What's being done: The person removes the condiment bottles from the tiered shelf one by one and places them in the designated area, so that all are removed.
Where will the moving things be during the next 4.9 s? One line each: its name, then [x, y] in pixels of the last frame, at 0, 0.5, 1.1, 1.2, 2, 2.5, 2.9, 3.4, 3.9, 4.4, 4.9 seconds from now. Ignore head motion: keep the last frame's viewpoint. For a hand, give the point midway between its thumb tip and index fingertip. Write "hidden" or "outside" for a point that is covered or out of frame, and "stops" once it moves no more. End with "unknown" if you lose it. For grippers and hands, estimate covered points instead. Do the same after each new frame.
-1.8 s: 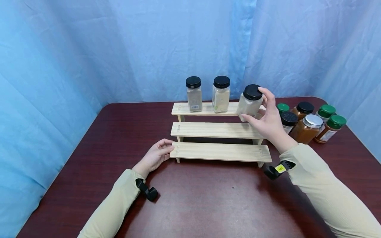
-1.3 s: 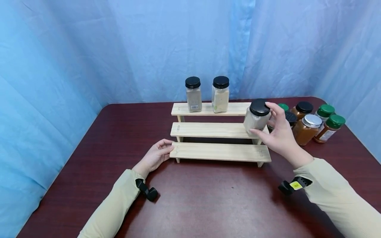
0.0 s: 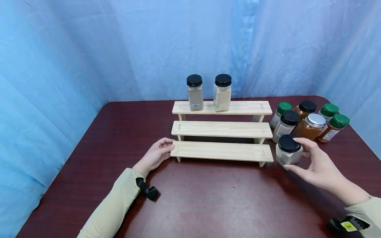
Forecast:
right hand: [291, 150] [295, 150] [293, 146] [294, 146] [298, 145] [295, 142] [295, 143] [295, 142] [298, 134] [282, 123] [263, 114]

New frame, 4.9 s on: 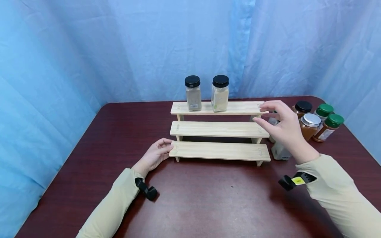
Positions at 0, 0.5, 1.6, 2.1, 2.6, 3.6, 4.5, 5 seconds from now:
square black-lidded jar of cream powder: [220, 94] [220, 94] [220, 94] [220, 93] [220, 94] [222, 96] [230, 107] [236, 117]
right hand: [260, 114] [242, 108] [225, 92] [223, 93] [222, 93] [223, 95] [234, 105] [241, 117]

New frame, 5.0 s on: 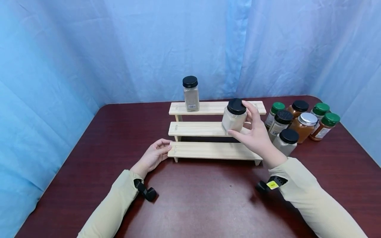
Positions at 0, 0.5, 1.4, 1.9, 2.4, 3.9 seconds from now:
square black-lidded jar of cream powder: [234, 117] [242, 124] [260, 130] [281, 124] [313, 121] [312, 145]
right hand: [238, 117] [247, 125] [265, 130] [289, 127] [318, 125] [317, 143]

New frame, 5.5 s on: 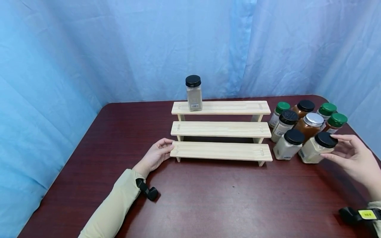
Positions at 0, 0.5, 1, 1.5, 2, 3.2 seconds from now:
right hand: [329, 143] [331, 140] [315, 125] [265, 119] [233, 106] unknown

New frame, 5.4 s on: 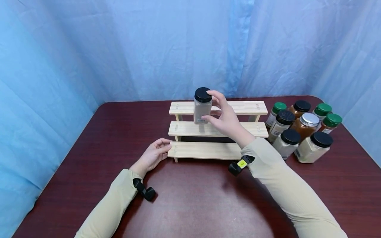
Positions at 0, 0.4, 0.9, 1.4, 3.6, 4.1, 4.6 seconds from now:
square black-lidded jar of gray powder: [202, 106] [208, 117] [221, 129] [240, 136] hidden hidden [342, 149]
right hand: [208, 106] [215, 117] [229, 129] [247, 135] unknown

